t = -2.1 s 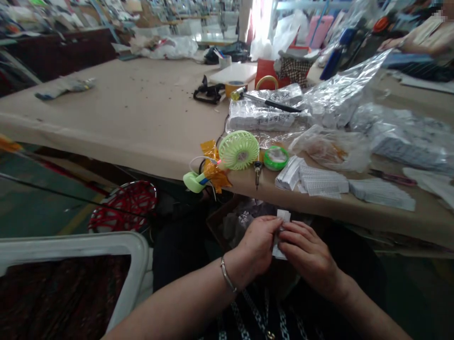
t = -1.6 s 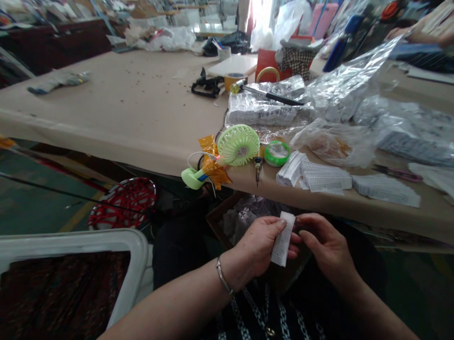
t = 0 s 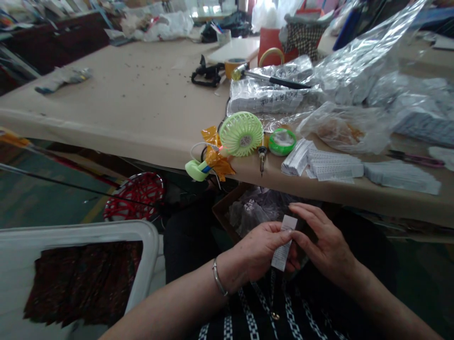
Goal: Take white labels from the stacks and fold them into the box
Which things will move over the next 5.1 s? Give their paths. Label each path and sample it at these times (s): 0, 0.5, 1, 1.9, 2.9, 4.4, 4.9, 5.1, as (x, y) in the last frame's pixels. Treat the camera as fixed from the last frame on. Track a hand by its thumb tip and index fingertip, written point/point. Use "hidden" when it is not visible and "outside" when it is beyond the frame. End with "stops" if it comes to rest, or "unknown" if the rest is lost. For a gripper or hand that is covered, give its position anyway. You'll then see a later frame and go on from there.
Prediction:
white label bundle: (284, 243) (279, 242) (270, 222) (261, 188) (260, 185) hidden hidden hidden
white label bundle: hidden hidden hidden hidden hidden (292, 209) (301, 214) (307, 216)
left hand: (301, 232)/(299, 243) (296, 231)/(295, 241) (281, 215)/(281, 229) (257, 183)/(262, 187) (256, 179)/(261, 186) (301, 194)/(304, 194) (306, 199)/(311, 202) (315, 201)/(320, 202)
right hand: (294, 233)/(289, 210) (289, 231)/(281, 214) (275, 210)/(275, 213) (263, 182)/(265, 187) (264, 179)/(264, 184) (329, 190)/(329, 173) (337, 195)/(329, 190) (316, 214)/(305, 213)

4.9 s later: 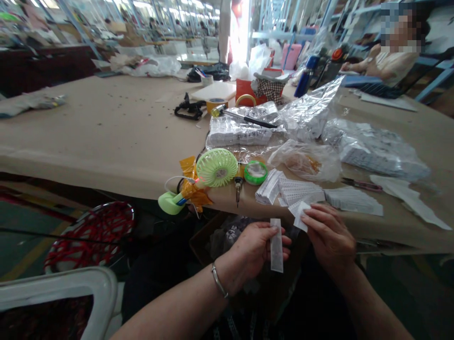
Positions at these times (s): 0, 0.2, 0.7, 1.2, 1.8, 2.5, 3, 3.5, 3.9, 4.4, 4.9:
white label bundle: (277, 246) (281, 249) (281, 252) (278, 258) (267, 256) (267, 267) (259, 278) (260, 283) (261, 288) (258, 292) (257, 293)
left hand: (280, 229)/(286, 232) (287, 232)/(291, 232) (288, 235)/(291, 237) (281, 240)/(286, 243) (278, 243)/(276, 246) (276, 244)/(282, 253) (268, 262)/(275, 271) (272, 271)/(275, 281) (275, 273)/(279, 285) (269, 274)/(275, 287) (269, 273)/(273, 288)
right hand: (306, 224)/(299, 220) (290, 245)/(280, 245) (299, 252)/(293, 240) (355, 223)/(352, 217) (273, 268)/(266, 270) (278, 246)/(278, 242) (266, 250)/(271, 253) (269, 276)/(259, 261) (269, 273)/(257, 259) (270, 276)/(260, 255) (269, 274)/(262, 251)

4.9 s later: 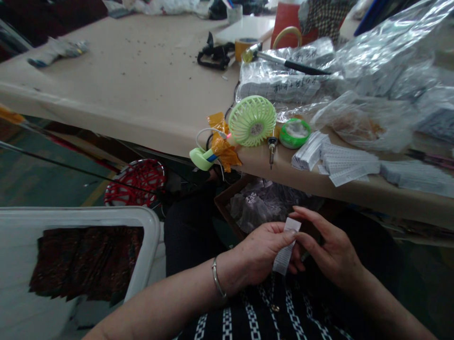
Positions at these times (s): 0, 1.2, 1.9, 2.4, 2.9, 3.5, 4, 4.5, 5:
white label bundle: (286, 246) (268, 183) (269, 178) (269, 176) hidden hidden hidden hidden hidden
white label bundle: hidden hidden hidden hidden hidden (312, 175) (304, 199) (315, 204) (312, 207)
left hand: (303, 231)/(303, 245) (266, 177)/(270, 184) (266, 171)/(271, 177) (266, 169)/(271, 176) (260, 186)/(266, 182) (312, 180)/(314, 190) (316, 187)/(318, 191) (331, 191)/(333, 195) (321, 196)/(325, 201)
right hand: (299, 233)/(293, 213) (270, 178)/(272, 183) (271, 172)/(271, 176) (271, 172)/(270, 174) (309, 174)/(312, 160) (317, 187)/(311, 187) (342, 186)/(339, 175) (322, 214)/(313, 211) (380, 198)/(417, 176)

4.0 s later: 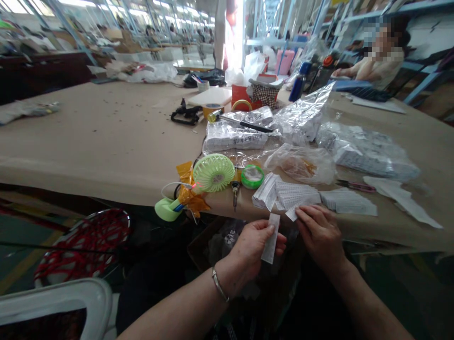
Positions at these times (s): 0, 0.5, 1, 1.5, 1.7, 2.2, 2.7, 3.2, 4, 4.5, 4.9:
white label bundle: (270, 238) (277, 243) (277, 246) (277, 251) (276, 253) (269, 252) (267, 265) (255, 289) (245, 280) (242, 277) (236, 255)
left hand: (277, 224)/(280, 227) (286, 229)/(289, 232) (283, 232)/(287, 237) (283, 237)/(286, 241) (289, 238)/(290, 241) (278, 233)/(278, 240) (277, 247)/(281, 260) (267, 276)/(270, 291) (260, 268)/(263, 276) (251, 259)/(254, 273) (243, 248)/(246, 266)
right hand: (299, 219)/(295, 209) (286, 251)/(277, 251) (329, 226)/(345, 205) (347, 230)/(343, 223) (295, 254)/(287, 252) (278, 264)/(267, 263) (270, 243)/(272, 243) (262, 282)/(249, 258) (252, 268)/(245, 246) (251, 253)/(248, 239) (238, 243)/(241, 247)

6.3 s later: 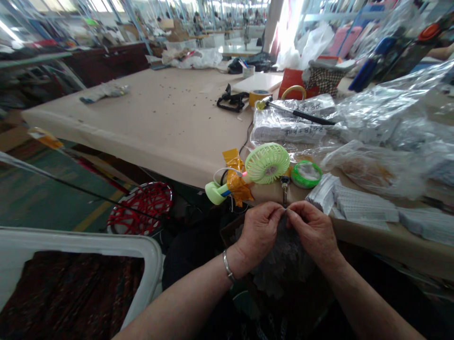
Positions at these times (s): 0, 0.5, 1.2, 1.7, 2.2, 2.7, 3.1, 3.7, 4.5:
white label bundle: (285, 217) (288, 227) hidden hidden hidden hidden hidden hidden hidden
white label bundle: hidden hidden (330, 200) (330, 219) (319, 247) (328, 253) (331, 253) (328, 259) (322, 255)
left hand: (283, 211)/(286, 218) (278, 217)/(283, 224) (275, 234)/(279, 240) (317, 235)/(321, 244) (324, 236)/(328, 239) (335, 239)/(341, 245) (350, 244)/(344, 247) (334, 243)/(335, 252) (333, 240)/(327, 249)
right hand: (288, 211)/(287, 216) (300, 221)/(297, 217) (333, 217)/(334, 207) (333, 235)/(327, 233) (356, 230)/(356, 213) (371, 246)/(365, 240) (333, 271)/(322, 268) (426, 254)/(433, 237) (328, 277)/(316, 274)

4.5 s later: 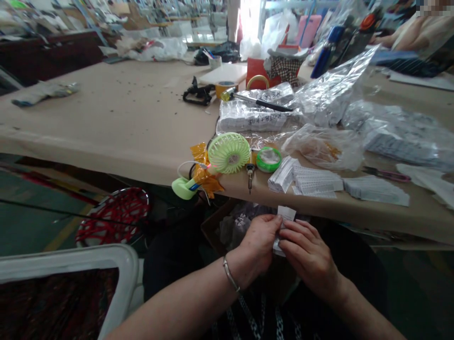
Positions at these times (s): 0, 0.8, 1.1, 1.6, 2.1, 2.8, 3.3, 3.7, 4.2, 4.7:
white label bundle: (282, 230) (285, 246) (282, 255) (283, 270) (274, 259) (266, 252) (255, 223) (250, 205) (249, 203) (249, 200)
left hand: (290, 214)/(287, 224) (291, 227)/(297, 237) (293, 242)/(297, 250) (297, 261)/(297, 272) (288, 248)/(287, 262) (276, 239)/(279, 254) (259, 226)/(263, 233) (247, 202)/(252, 205) (246, 197)/(251, 203) (246, 195)/(251, 201)
right hand: (288, 247)/(278, 247) (293, 228)/(294, 228) (287, 234)/(288, 235) (291, 263)/(284, 254) (286, 247)/(278, 230) (276, 236)/(275, 232) (259, 218)/(262, 222) (251, 202)/(253, 206) (251, 198)/(252, 203) (251, 196)/(251, 200)

